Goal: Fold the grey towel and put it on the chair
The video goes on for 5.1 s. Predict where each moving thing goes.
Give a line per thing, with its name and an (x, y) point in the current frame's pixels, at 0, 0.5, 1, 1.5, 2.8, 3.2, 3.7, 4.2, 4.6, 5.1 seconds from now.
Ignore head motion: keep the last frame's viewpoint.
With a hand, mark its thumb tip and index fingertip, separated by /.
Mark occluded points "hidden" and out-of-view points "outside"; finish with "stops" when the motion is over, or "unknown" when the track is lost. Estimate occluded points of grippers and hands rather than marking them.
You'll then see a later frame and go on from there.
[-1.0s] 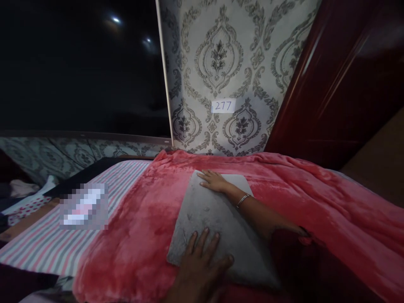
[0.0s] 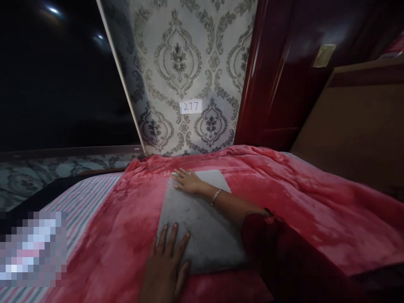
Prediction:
grey towel: (201, 217) (201, 217) (201, 217) (201, 217) (201, 217) (209, 222) (206, 218) stops
left hand: (179, 258)/(188, 235) (229, 275)/(240, 247) (228, 275)/(242, 250) (255, 280)/(254, 247) (162, 220)/(157, 210) (172, 211)/(164, 199) (192, 208)/(195, 195) (192, 190)/(191, 180) (190, 182)/(186, 173) (223, 208)/(228, 193)
right hand: (174, 189)/(170, 178) (208, 205)/(199, 193) (211, 176)/(208, 170) (210, 215)/(201, 200) (241, 212)/(239, 199) (231, 205)/(231, 190) (199, 254)/(186, 233) (189, 280)/(169, 253) (185, 280)/(169, 248) (212, 284)/(192, 258)

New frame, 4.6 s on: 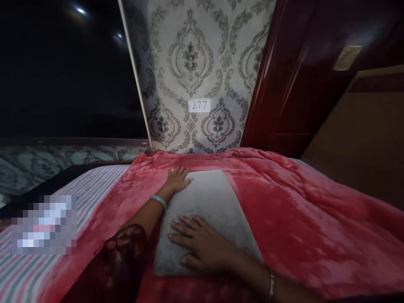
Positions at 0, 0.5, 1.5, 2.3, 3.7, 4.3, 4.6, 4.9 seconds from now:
left hand: (193, 180)/(190, 171) (224, 208)/(230, 194) (207, 212)/(213, 200) (191, 179)/(187, 169) (226, 282)/(236, 248) (260, 295)/(261, 258) (242, 288)/(247, 267) (201, 276)/(198, 252)
right hand: (180, 271)/(168, 239) (206, 280)/(188, 251) (184, 270)/(171, 251) (181, 271)/(167, 250) (207, 203)/(200, 190) (212, 184)/(210, 175) (206, 190)/(203, 178) (171, 229)/(160, 214)

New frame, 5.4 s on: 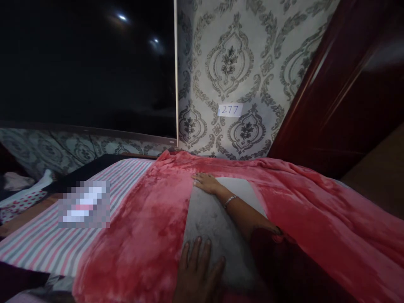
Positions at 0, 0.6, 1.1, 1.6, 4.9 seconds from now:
grey towel: (222, 227) (222, 227) (222, 227) (235, 225) hidden
left hand: (224, 279)/(223, 262) (196, 283)/(206, 260) (187, 245)/(183, 226) (192, 235)/(185, 214) (216, 126)/(214, 145)
right hand: (193, 183)/(191, 176) (210, 260)/(199, 233) (289, 251)/(285, 226) (283, 250)/(274, 228) unknown

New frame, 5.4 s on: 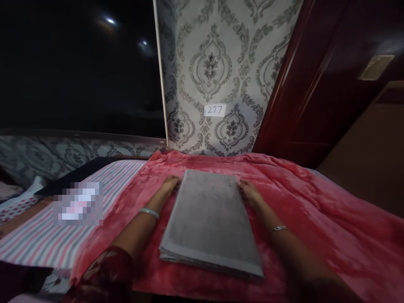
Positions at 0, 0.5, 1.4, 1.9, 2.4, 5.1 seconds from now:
left hand: (188, 177)/(187, 177) (210, 189)/(204, 178) (201, 219)/(203, 201) (188, 221)/(190, 205) (174, 210)/(178, 196) unknown
right hand: (236, 179)/(235, 175) (213, 188)/(214, 179) (209, 218)/(207, 200) (215, 227)/(211, 209) (259, 237)/(251, 215) (235, 191)/(237, 177)

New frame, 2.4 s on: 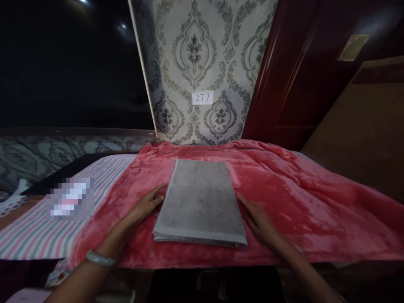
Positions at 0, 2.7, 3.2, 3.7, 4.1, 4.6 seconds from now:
grey towel: (201, 199) (201, 199) (291, 229) hidden hidden hidden
right hand: (245, 213)/(237, 194) (222, 174)/(224, 161) unknown

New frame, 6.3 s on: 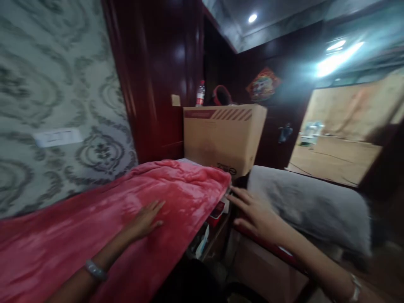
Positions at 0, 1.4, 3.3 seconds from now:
red plush blanket: (117, 227) (128, 248) (134, 240)
left hand: (160, 222)/(164, 205) outside outside
right hand: (235, 219)/(224, 196) (146, 236)/(144, 224) (151, 237)/(146, 224)

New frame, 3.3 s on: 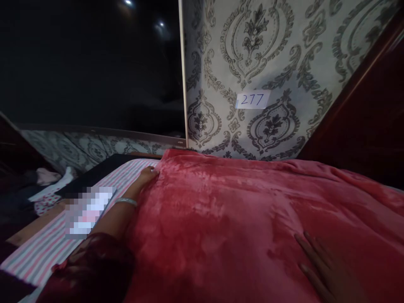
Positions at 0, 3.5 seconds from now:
left hand: (158, 172)/(154, 169) (254, 196)/(250, 184)

